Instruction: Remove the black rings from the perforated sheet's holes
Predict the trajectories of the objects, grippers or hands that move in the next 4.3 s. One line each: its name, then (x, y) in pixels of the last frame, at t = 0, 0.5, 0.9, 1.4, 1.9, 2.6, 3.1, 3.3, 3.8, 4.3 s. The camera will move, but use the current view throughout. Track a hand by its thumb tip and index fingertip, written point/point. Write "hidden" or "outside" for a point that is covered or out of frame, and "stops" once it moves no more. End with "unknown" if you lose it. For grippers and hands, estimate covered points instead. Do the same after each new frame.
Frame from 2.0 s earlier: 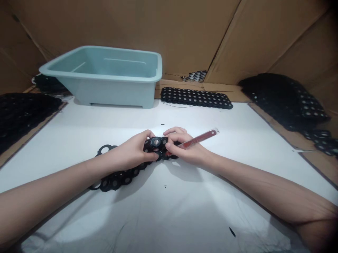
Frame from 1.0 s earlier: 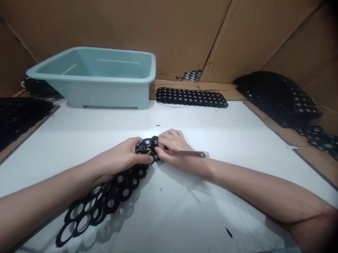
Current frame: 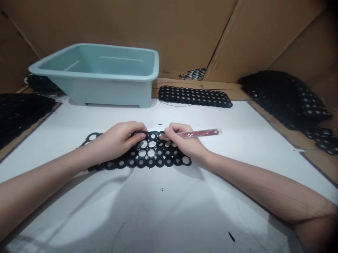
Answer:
black perforated ring sheet: (135, 153) (132, 153) (129, 156) (125, 156) (126, 160) (123, 157) (124, 158) (124, 158) stops
red craft knife: (193, 134) (190, 134) (189, 135) (190, 137) (185, 152) (193, 132) (189, 136) stops
left hand: (147, 135)/(146, 140) (150, 140)/(151, 130) (146, 143)/(152, 140) (155, 147)/(154, 145) (155, 146)/(154, 149) (148, 141)/(148, 141) (149, 140)/(148, 140) (151, 140)/(149, 139) (155, 151)/(152, 138) (155, 151)/(151, 138)
right hand: (165, 129)/(169, 140) (167, 137)/(169, 145) (166, 137)/(168, 146) (164, 138)/(166, 149) (161, 138)/(165, 146) (167, 130)/(169, 143) (162, 136)/(164, 147) (164, 137)/(165, 148) (164, 137)/(168, 150) (162, 136)/(168, 140)

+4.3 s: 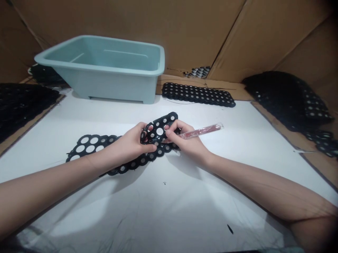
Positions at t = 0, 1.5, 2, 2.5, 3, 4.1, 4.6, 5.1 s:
black perforated ring sheet: (129, 153) (129, 156) (130, 156) (130, 157) (129, 159) (129, 159) (128, 161) (128, 161)
red craft knife: (194, 133) (192, 128) (189, 130) (189, 129) (189, 129) (196, 147) (195, 130) (197, 129)
left hand: (158, 145)/(154, 133) (155, 141)/(150, 130) (155, 141)/(151, 130) (160, 142)/(155, 145) (162, 152)/(158, 148) (161, 143)/(157, 143) (164, 143)/(161, 147) (162, 142)/(159, 140)
right hand: (166, 130)/(172, 135) (165, 131)/(172, 110) (164, 134)/(165, 124) (166, 131)/(166, 126) (167, 133)/(164, 126) (164, 136)/(165, 124) (169, 128)/(168, 129) (171, 124)/(166, 126)

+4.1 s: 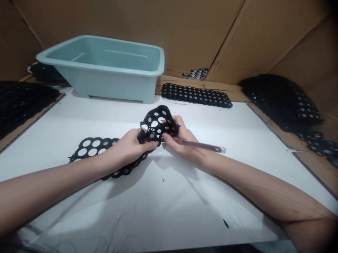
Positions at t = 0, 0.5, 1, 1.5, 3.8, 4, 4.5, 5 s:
red craft knife: (194, 145) (193, 128) (195, 128) (195, 127) (297, 128) (289, 121) (251, 123) (170, 155)
left hand: (160, 142)/(157, 142) (163, 141)/(160, 145) (162, 140)/(158, 139) (160, 138)/(159, 139) (154, 131)/(156, 133) (154, 131)/(157, 133) (153, 130)/(157, 134) (153, 126)/(159, 131)
right hand: (164, 135)/(164, 123) (169, 126)/(167, 128) (170, 123)/(165, 125) (170, 125)/(167, 127) (292, 128)/(300, 131) (292, 120)/(289, 123) (247, 115)/(249, 120) (158, 142)/(165, 136)

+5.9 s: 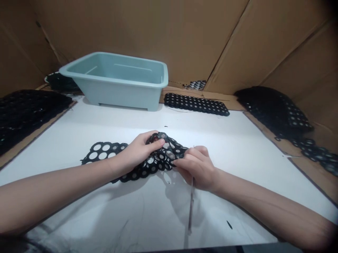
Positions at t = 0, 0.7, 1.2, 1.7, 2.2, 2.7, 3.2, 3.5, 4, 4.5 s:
black perforated ring sheet: (138, 163) (142, 165) (146, 164) (146, 165) (145, 166) (146, 165) (145, 165) (142, 167) (139, 171) (138, 171)
red craft knife: (192, 197) (255, 185) (244, 165) (234, 146) (225, 129) (205, 140) (205, 145) (196, 160) (192, 150) (199, 147)
small black ring: (174, 164) (223, 142) (262, 152) (305, 164) stops
left hand: (167, 139)/(164, 145) (166, 141)/(163, 147) (165, 145)/(171, 136) (165, 146)/(171, 136) (165, 146)/(170, 133) (165, 145)/(170, 133) (165, 138)/(166, 136) (167, 140)/(165, 145) (163, 137)/(159, 146) (161, 136)/(161, 137)
right hand: (179, 163)/(176, 166) (223, 144)/(223, 144) unknown

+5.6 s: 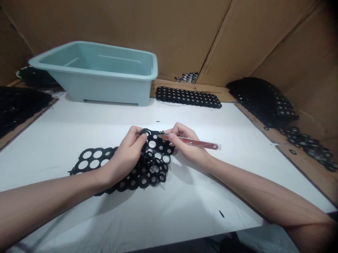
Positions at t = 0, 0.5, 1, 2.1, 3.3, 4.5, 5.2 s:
red craft knife: (190, 141) (191, 145) (186, 151) (192, 140) (194, 141) (187, 141) (190, 139)
left hand: (147, 133)/(147, 138) (157, 137)/(157, 140) (157, 139)/(157, 141) (157, 147)/(150, 141) (156, 136)/(155, 140) (156, 140)/(152, 144) (156, 144)/(146, 141)
right hand: (169, 133)/(175, 140) (170, 135)/(176, 141) (165, 141)/(171, 146) (170, 138)/(177, 142) (169, 135)/(177, 142) (164, 136)/(171, 142) (167, 136)/(177, 143)

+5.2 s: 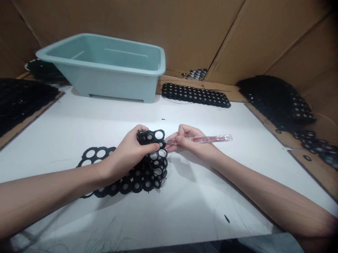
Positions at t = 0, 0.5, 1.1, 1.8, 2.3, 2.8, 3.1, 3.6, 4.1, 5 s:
black perforated ring sheet: (131, 174) (129, 174) (129, 174) (125, 173) (118, 176) (127, 173) (127, 173) (128, 173) (126, 173) (137, 178)
red craft knife: (200, 140) (197, 144) (194, 148) (189, 131) (197, 128) (197, 128) (197, 128) (197, 128) (197, 128) hidden
left hand: (161, 142)/(151, 139) (160, 142)/(154, 132) (159, 131)/(160, 132) (154, 130)/(152, 129) (143, 120)/(143, 121) (153, 138)/(149, 140) (154, 143)/(146, 139) (152, 143)/(143, 139) (152, 143)/(150, 139) outside
right hand: (174, 134)/(183, 142) (172, 139)/(179, 143) (173, 137)/(179, 143) (194, 125)/(189, 128) (149, 143)/(151, 148) (152, 142)/(145, 137) (149, 143)/(142, 139) (148, 145)/(144, 142) (150, 147)/(147, 148) (156, 139)/(148, 134)

